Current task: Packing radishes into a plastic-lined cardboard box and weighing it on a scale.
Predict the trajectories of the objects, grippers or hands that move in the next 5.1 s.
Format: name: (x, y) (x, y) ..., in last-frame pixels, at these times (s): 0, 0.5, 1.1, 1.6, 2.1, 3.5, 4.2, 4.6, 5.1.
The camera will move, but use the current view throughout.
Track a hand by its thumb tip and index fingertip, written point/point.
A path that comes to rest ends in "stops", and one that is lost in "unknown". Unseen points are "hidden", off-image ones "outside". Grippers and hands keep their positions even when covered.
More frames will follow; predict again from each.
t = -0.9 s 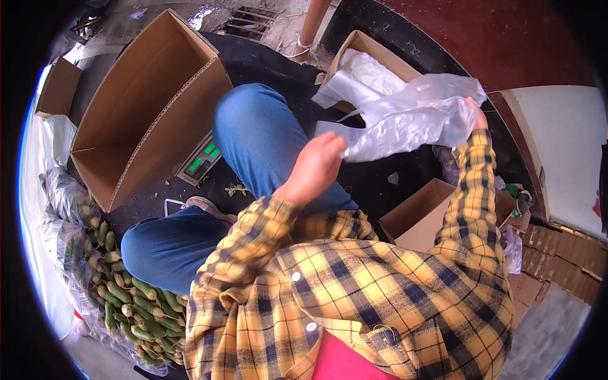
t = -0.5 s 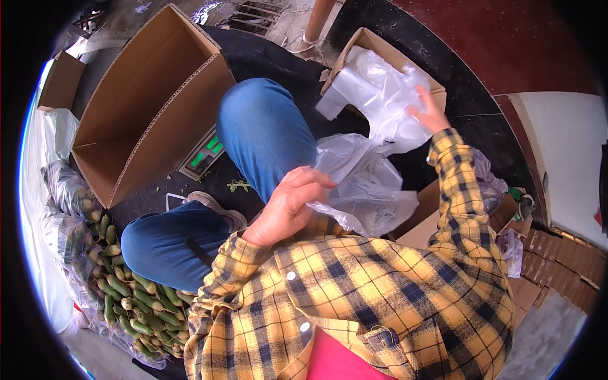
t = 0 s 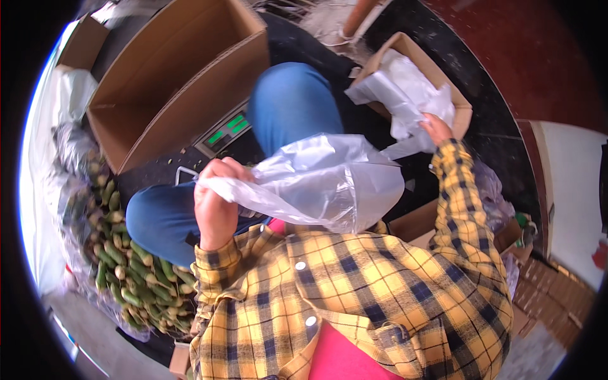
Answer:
clear plastic bag: (318, 182) (281, 172) (253, 176) (280, 150) (273, 148) (226, 158) (141, 79) (148, 73) (152, 98)
left hand: (228, 183)/(234, 185) (179, 208)/(188, 201) (159, 194)/(144, 184) (312, 181)/(285, 139) (295, 167)/(281, 150) (172, 141)/(165, 131) unknown
right hand: (422, 121)/(423, 112) (395, 119)/(396, 109) (325, 127)/(326, 121) (334, 125)/(325, 126) (312, 146)/(326, 142) (260, 126)/(263, 102) outside outside (120, 87)/(137, 74)

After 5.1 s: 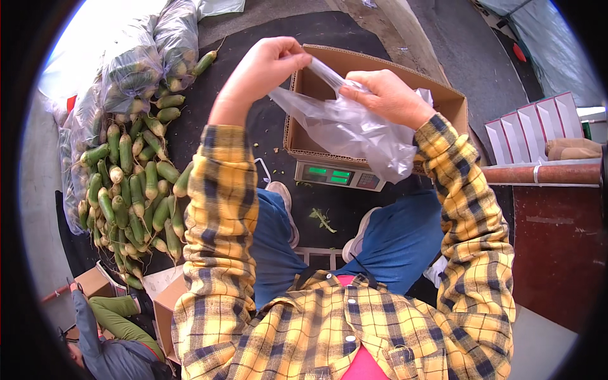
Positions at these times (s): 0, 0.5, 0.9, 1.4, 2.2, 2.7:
clear plastic bag: (353, 125) (339, 117) (335, 124) (371, 112) (359, 92) (383, 106)
left hand: (311, 57)/(304, 60) (301, 38)/(300, 43) (298, 67)/(300, 60) (330, 89)/(329, 79) (380, 105)/(376, 95) (364, 126)/(337, 115)
right hand: (343, 92)/(350, 94) (326, 79)/(328, 76) (330, 88)/(334, 89) (391, 87)/(382, 70) (400, 101)/(417, 118) (474, 95)/(465, 85)

